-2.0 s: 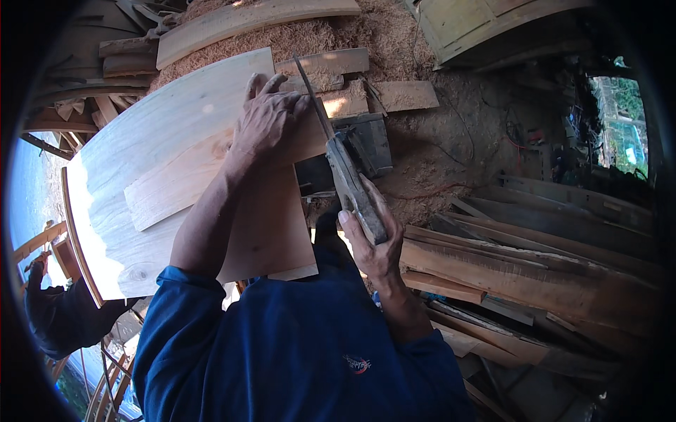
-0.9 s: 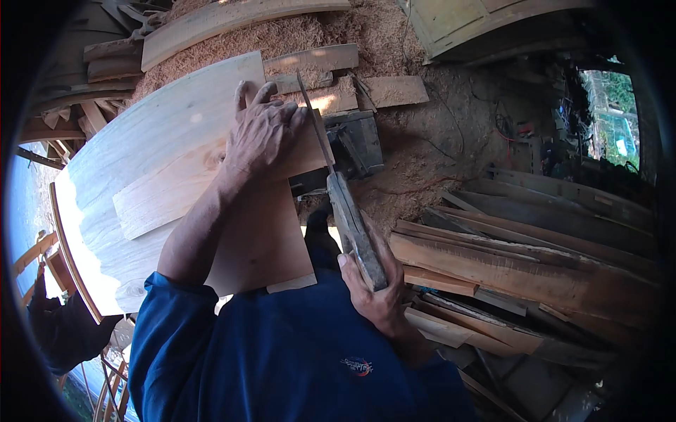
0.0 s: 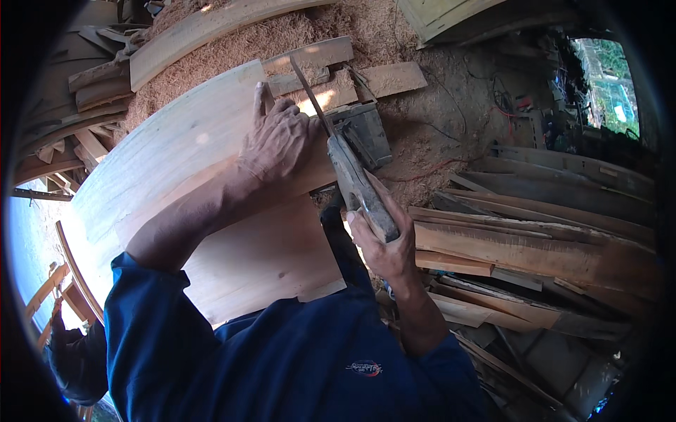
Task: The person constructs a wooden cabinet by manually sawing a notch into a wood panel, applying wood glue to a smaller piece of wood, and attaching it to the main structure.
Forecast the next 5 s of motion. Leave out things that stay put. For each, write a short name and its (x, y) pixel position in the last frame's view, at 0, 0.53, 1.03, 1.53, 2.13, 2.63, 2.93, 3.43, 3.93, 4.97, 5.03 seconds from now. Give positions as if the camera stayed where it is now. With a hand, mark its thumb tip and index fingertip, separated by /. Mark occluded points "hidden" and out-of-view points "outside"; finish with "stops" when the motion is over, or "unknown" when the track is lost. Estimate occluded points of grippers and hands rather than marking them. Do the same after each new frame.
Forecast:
hand saw with wooden handle: (341, 155) (359, 212) (364, 213) (357, 211) (332, 156) (345, 181) (336, 155) (337, 162) (354, 194) (378, 238) (356, 193)
left hand: (314, 123)/(299, 123) (313, 127)/(297, 135) (309, 127)/(296, 137) (310, 125)/(296, 137) (309, 126)/(295, 138) (309, 126)/(293, 141) (311, 126)/(296, 139) (310, 123)/(296, 135) (311, 124)/(295, 138) (317, 125)/(303, 135) (317, 125)/(302, 134)
right hand: (354, 218)/(363, 175) (366, 278)/(383, 230) (373, 280)/(391, 224) (369, 275)/(389, 213) (347, 241)/(364, 176) (364, 262)/(383, 193) (361, 243)/(372, 185) (360, 246)/(370, 191) (376, 276)/(386, 219) (392, 307)/(406, 250) (369, 264)/(382, 208)

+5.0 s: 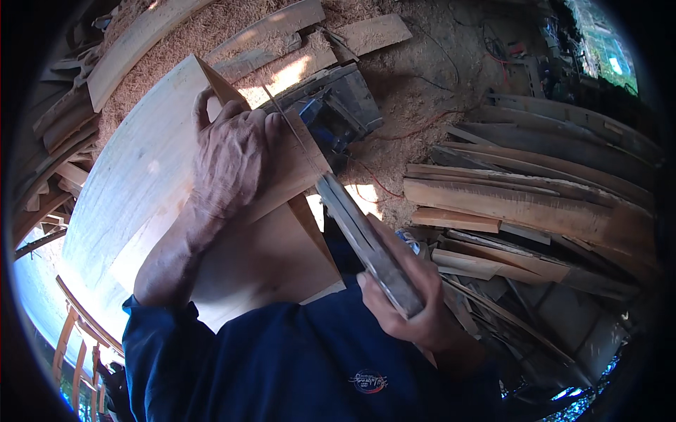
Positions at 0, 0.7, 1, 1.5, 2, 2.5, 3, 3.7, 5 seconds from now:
hand saw with wooden handle: (336, 196) (373, 257) (305, 157) (332, 205) (367, 256) (374, 273) (361, 256) (342, 219) (350, 235)
right hand: (363, 278)/(371, 212) (389, 314)/(400, 253) (337, 252)/(348, 180) (367, 298)/(372, 236) (385, 323)/(393, 263) (389, 333)/(397, 276) (381, 329)/(397, 259) (374, 311)/(379, 248) (367, 308)/(373, 248)

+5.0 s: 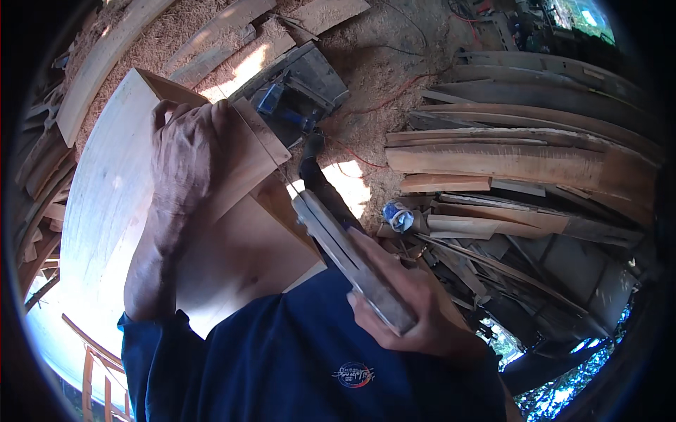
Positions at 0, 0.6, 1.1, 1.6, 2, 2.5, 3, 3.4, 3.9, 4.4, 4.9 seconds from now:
hand saw with wooden handle: (314, 212) (327, 232) (298, 193) (274, 164) (291, 186) (272, 165) (277, 172) (278, 168) (277, 176) (303, 206) (346, 247)
right hand: (347, 289)/(341, 223) (365, 316)/(366, 237) (347, 283)/(344, 209) (318, 254)/(322, 174) (333, 278)/(332, 206) (325, 266)/(323, 192) (324, 264)/(321, 189) (320, 260)/(317, 192) (321, 264)/(321, 190) (347, 287)/(353, 208) (381, 324)/(391, 250)

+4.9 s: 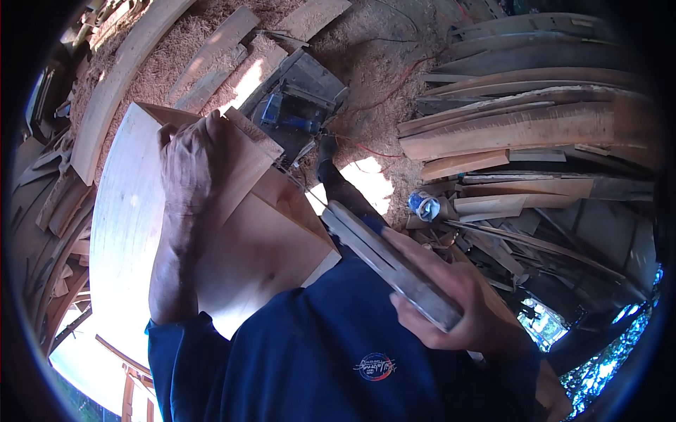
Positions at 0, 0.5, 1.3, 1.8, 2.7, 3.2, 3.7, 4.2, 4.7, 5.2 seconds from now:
hand saw with wooden handle: (343, 222) (356, 237) (292, 178) (325, 205) (299, 189) (332, 215) (348, 228) (352, 234) (338, 215) (308, 193)
right hand: (391, 300)/(386, 218) (398, 307)/(386, 238) (355, 253)/(341, 183) (369, 281)/(356, 205) (352, 272)/(338, 197) (377, 290)/(362, 220) (390, 298)/(378, 227) (393, 305)/(380, 226) (382, 291)/(374, 211) (364, 277)/(354, 195)

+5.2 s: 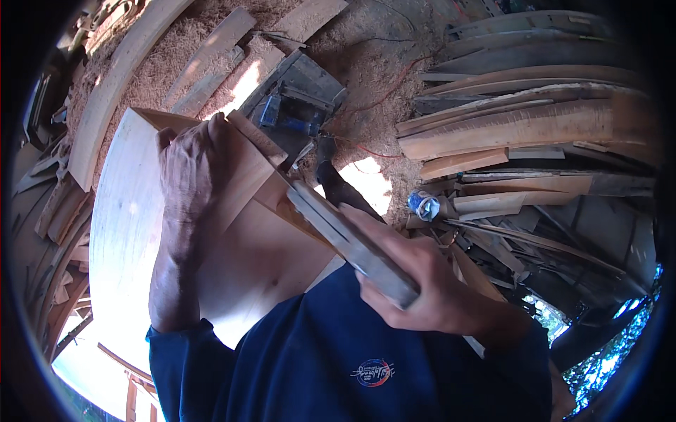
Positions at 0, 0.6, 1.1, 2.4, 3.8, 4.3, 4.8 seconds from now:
hand saw with wooden handle: (309, 202) (282, 170) (278, 174) (353, 228) (359, 228) (341, 223) (328, 219)
right hand: (370, 283)/(356, 202) (337, 250)/(325, 175) (324, 239)/(312, 169) (396, 303)/(386, 229) (405, 291)/(393, 233) (386, 294)/(370, 228) (373, 293)/(367, 224)

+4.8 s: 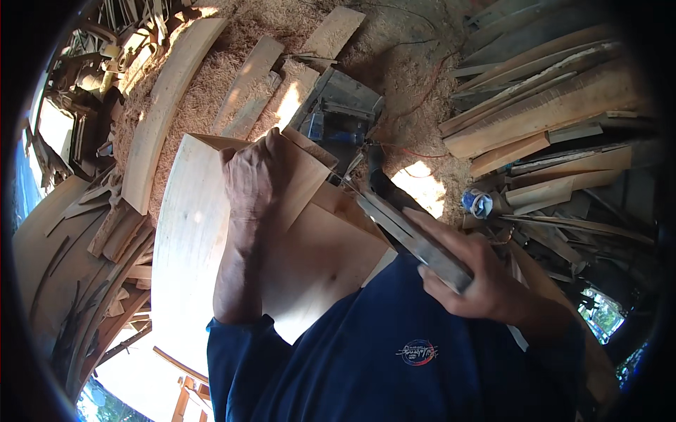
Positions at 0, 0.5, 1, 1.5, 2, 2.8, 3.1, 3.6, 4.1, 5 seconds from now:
hand saw with wooden handle: (378, 209) (373, 201) (385, 213) (386, 214) (397, 221) (351, 185) (393, 220) (381, 212) (370, 202) (385, 216)
left hand: (272, 135)/(272, 154) (275, 134)/(274, 145) (273, 133)/(273, 140) (268, 136)/(269, 141) (268, 136)/(268, 142) (267, 142)/(267, 130) (275, 131)/(274, 142) (266, 145)/(266, 128) stops
right hand: (424, 276)/(413, 210) (422, 262)/(407, 198) (431, 282)/(422, 216) (433, 277)/(421, 213) (443, 287)/(431, 222) (386, 241)/(374, 175) (433, 286)/(426, 221) (426, 276)/(417, 213) (406, 252)/(398, 197) (428, 269)/(416, 214)

